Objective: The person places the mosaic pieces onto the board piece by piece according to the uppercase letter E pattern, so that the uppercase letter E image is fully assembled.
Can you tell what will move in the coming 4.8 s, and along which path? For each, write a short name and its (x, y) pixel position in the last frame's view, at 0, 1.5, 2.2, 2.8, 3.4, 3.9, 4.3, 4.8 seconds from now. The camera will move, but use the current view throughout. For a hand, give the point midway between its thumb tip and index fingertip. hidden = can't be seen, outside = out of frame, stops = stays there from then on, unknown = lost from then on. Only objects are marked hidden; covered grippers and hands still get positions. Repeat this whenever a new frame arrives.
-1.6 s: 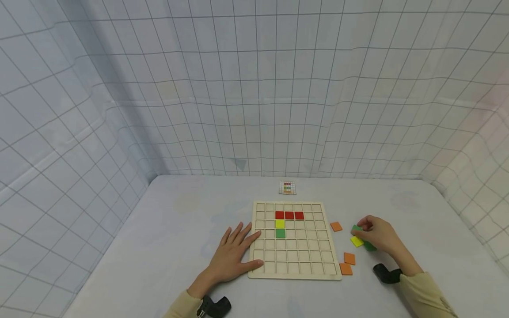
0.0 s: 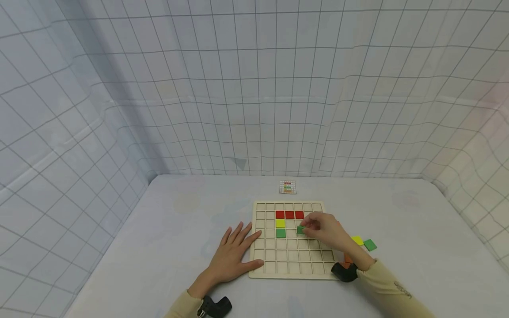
green square tile: (301, 230) (291, 234) stops
right hand: (295, 230) (286, 234) (296, 249) (344, 241) (359, 245) (352, 244) stops

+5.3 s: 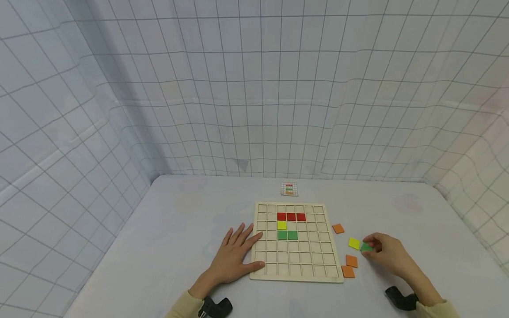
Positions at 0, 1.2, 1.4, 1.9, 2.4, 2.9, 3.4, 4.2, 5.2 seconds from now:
green square tile: (367, 247) (346, 236) (327, 235) (304, 235) stops
right hand: (355, 248) (337, 238) (320, 236) (298, 234) (297, 233) (299, 236) (315, 237) (345, 244) (341, 243)

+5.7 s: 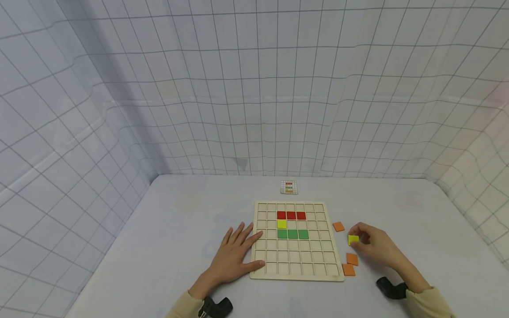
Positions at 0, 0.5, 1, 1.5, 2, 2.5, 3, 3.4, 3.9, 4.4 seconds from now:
yellow square tile: (353, 238) (347, 237) (312, 243) (289, 246) (283, 247) stops
right hand: (342, 240) (336, 238) (304, 245) (282, 247) (275, 245) (276, 243) (278, 247) (279, 251) (298, 243) (325, 228)

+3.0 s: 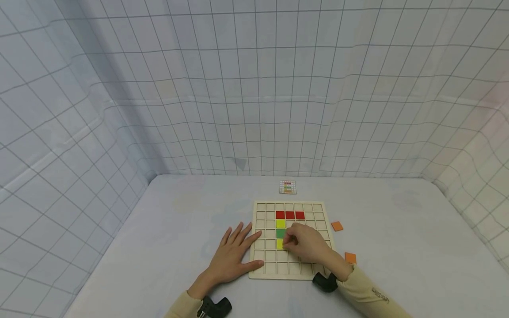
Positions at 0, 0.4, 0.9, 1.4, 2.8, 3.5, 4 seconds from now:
orange square tile: (337, 226) (337, 226) (337, 226) (337, 226) (339, 232) (336, 226) (303, 242)
right hand: (276, 247) (278, 251) (297, 243) (323, 227) (330, 233) (324, 226) (296, 243)

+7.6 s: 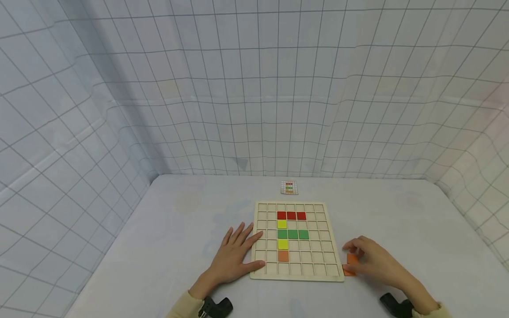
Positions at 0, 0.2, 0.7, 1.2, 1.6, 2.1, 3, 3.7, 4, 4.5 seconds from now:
orange square tile: (352, 259) (352, 259) (352, 253) (352, 251) (352, 250) (349, 245) (302, 254) (295, 256) stops
right hand: (334, 258) (338, 258) (339, 252) (340, 250) (340, 250) (337, 245) (292, 254) (287, 255) stops

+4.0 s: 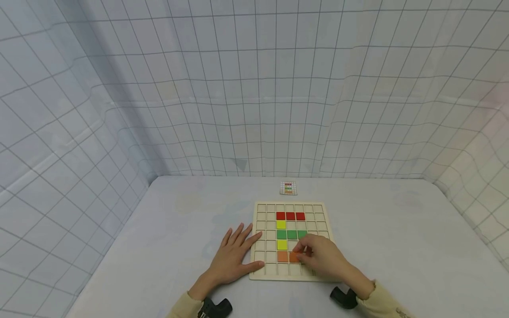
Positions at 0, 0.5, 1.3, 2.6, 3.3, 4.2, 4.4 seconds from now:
orange square tile: hidden hidden hidden (347, 268) (347, 261) (345, 255) (344, 250)
right hand: (287, 255) (288, 256) (291, 261) (336, 266) (338, 262) (335, 255) (332, 250)

